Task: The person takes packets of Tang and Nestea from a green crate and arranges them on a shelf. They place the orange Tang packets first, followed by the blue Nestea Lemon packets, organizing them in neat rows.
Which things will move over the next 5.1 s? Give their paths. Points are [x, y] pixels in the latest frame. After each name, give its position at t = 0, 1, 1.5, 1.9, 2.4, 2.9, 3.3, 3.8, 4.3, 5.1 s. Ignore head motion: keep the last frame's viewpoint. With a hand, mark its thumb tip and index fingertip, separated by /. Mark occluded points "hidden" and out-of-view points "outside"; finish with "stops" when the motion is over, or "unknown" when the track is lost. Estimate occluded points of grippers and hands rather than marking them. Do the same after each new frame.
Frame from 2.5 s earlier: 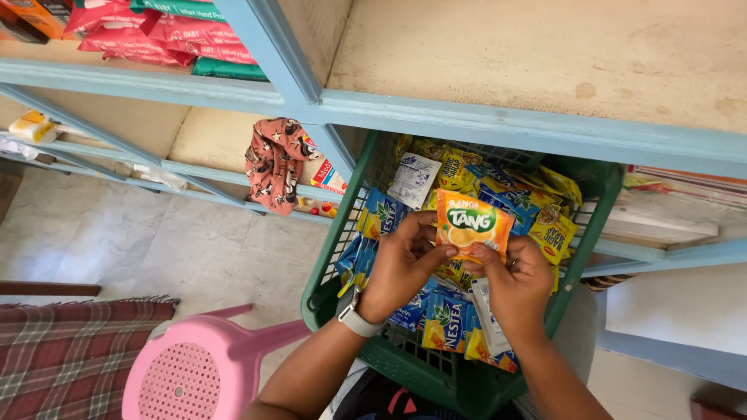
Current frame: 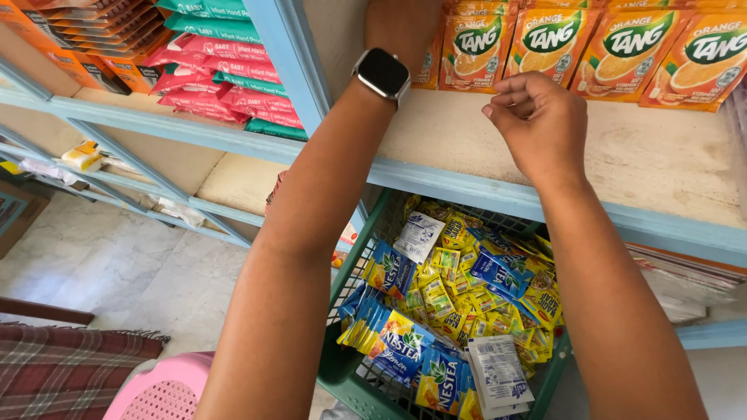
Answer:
orange Tang packet: [418, 52] hidden hidden hidden hidden hidden [390, 61] stops
orange Tang packet: hidden hidden hidden [420, 330] [427, 343] [448, 323] [488, 298] [494, 307] [510, 199] [473, 50]
white-backed sachet: hidden [504, 370] [494, 296] stops
left hand: [421, 6]/outside [388, 368]/[414, 336] [416, 303]/[436, 262] [399, 382]/[410, 363] [417, 341]/[422, 332] [437, 313]/[440, 298] [464, 328]/[461, 312] [456, 329]/[452, 301] [461, 184]/[488, 144] [443, 22]/[452, 10]
right hand: [489, 106]/[498, 90] [444, 406]/[450, 353] [478, 342]/[508, 300] [467, 366]/[473, 345] [461, 370]/[465, 349] [481, 353]/[487, 337] [503, 331]/[515, 328] [502, 336]/[506, 325] [535, 212]/[550, 217] [507, 129]/[515, 113]

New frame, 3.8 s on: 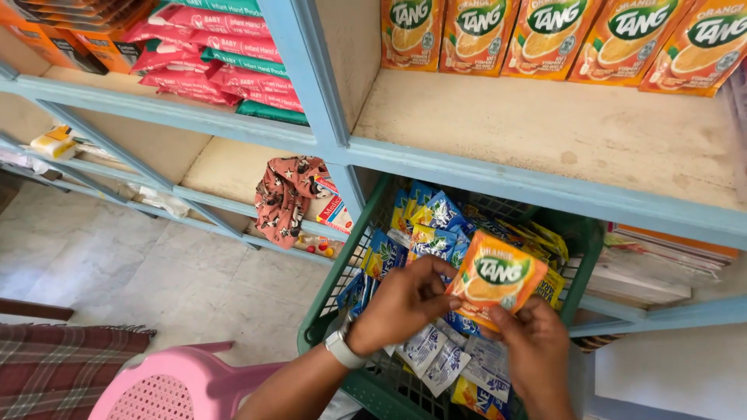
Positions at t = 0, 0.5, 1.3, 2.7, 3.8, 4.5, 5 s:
orange Tang packet: [495, 281] [526, 170] [477, 21] [470, 35] stops
left hand: [457, 304]/[453, 277] [476, 152]/[508, 108] outside [432, 334]/[447, 317] [490, 400]/[511, 404] [480, 270]/[487, 252] [430, 286]/[436, 274]
right hand: [499, 311]/[502, 300] [541, 185]/[556, 188] [509, 105]/[517, 88] [543, 269]/[547, 268] [512, 362]/[515, 348] [488, 337]/[491, 327] [478, 353]/[479, 342]

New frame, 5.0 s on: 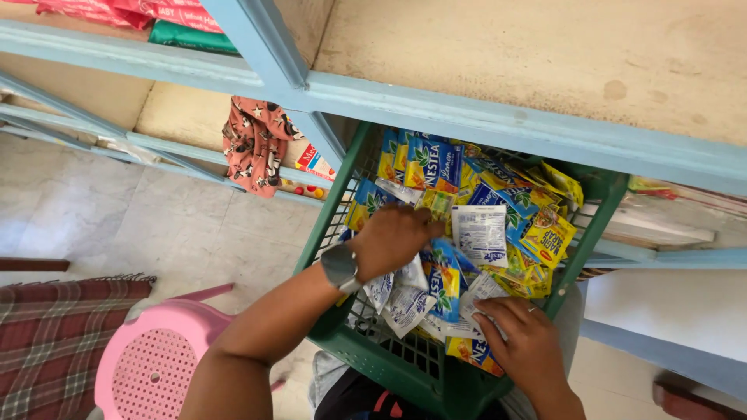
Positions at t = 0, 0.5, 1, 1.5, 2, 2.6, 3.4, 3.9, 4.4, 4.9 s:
blue Nestea Lemon packet: [434, 165] [443, 165] [457, 222] [483, 263] [522, 277] outside outside outside outside outside
left hand: [427, 245]/[433, 231] [446, 178]/[452, 166] [442, 223]/[472, 190] [458, 246]/[461, 214] [475, 266]/[477, 246] outside outside outside outside outside
right hand: [479, 318]/[480, 306] [472, 319]/[476, 313] [513, 303]/[520, 289] [515, 282]/[524, 278] [551, 309]/[564, 301] outside [596, 9]/outside [592, 10]/outside outside outside

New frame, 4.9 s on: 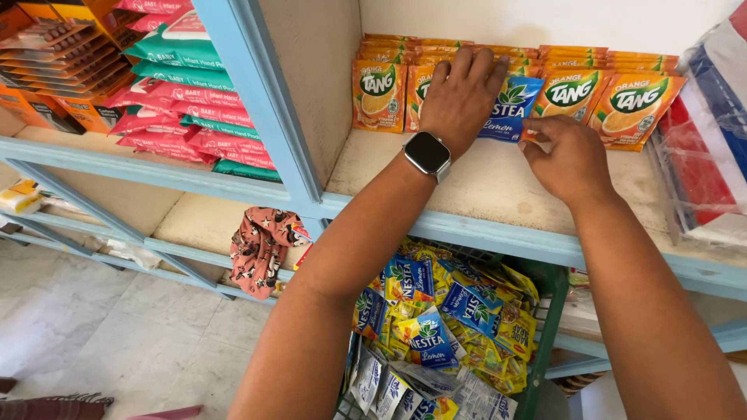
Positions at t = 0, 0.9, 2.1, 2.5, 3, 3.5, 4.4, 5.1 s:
blue Nestea Lemon packet: hidden hidden [422, 304] [474, 329] [566, 125] [573, 122] [573, 114] [563, 123]
right hand: [521, 145]/[526, 126] [573, 123]/[563, 118] [470, 346]/[477, 325] [505, 359]/[505, 350] [574, 151]/[590, 136] [564, 177]/[567, 153] [543, 180]/[551, 153] [609, 184]/[618, 184]

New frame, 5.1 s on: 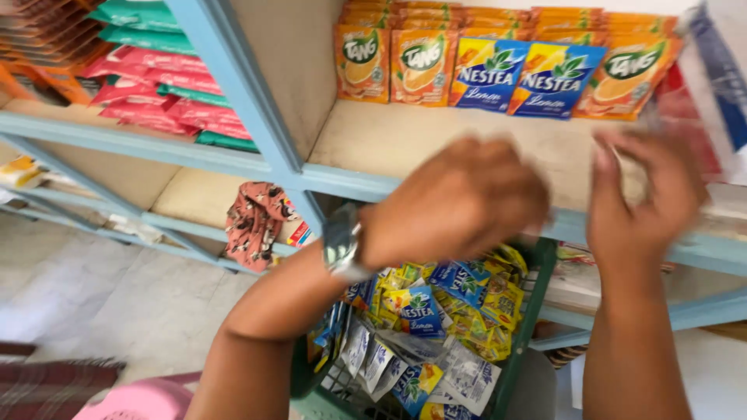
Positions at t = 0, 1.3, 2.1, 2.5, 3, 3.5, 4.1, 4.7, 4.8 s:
blue Nestea Lemon packet: [362, 289] [438, 320] [443, 363] [506, 266] [632, 64] [647, 94] [652, 85] [654, 79] [652, 79]
left hand: [527, 225]/[534, 215] [438, 384]/[454, 363] [422, 339]/[429, 346] [450, 254]/[462, 238] [611, 39]/[623, 18] [655, 41]/[653, 38] [648, 61]/[660, 44] [637, 57]/[641, 41] [637, 58]/[641, 40]
right hand: [597, 149]/[606, 148] [490, 330]/[463, 312] [484, 379]/[486, 365] [571, 285]/[570, 263] [540, 179]/[557, 159] [533, 176]/[582, 136] [546, 160]/[591, 116] stops

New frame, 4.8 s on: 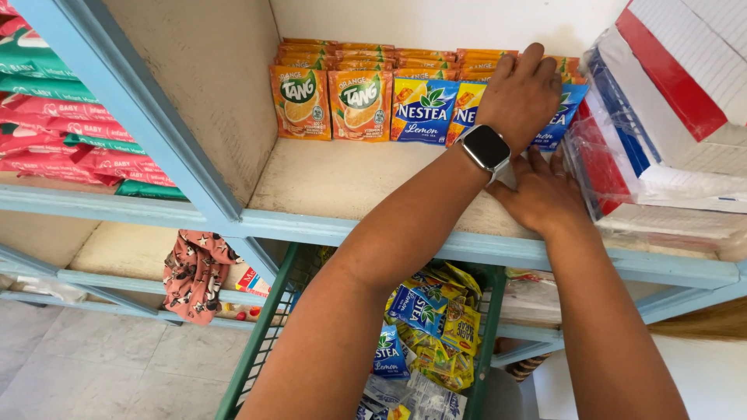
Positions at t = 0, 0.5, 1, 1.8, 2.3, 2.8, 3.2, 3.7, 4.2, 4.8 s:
blue Nestea Lemon packet: [557, 115] [526, 123] [475, 135] stops
blue Nestea Lemon packet: [386, 351] [386, 351] [386, 351] [364, 336] [373, 302] [317, 117] [305, 106] [291, 95] stops
left hand: [544, 96]/[546, 81] [569, 93]/[574, 72] [353, 377]/[372, 341] [352, 357]/[356, 330] [334, 298]/[352, 286] [298, 78]/[298, 73] [285, 95]/[286, 73] [296, 132]/[296, 132] [299, 135]/[301, 137] [306, 135]/[306, 138]
right hand: [482, 184]/[515, 144] [485, 180]/[513, 138] [521, 277]/[525, 254] [379, 350]/[382, 323] [387, 315]/[395, 302] [362, 184]/[367, 153] [358, 186]/[367, 158] [354, 185]/[364, 160] stops

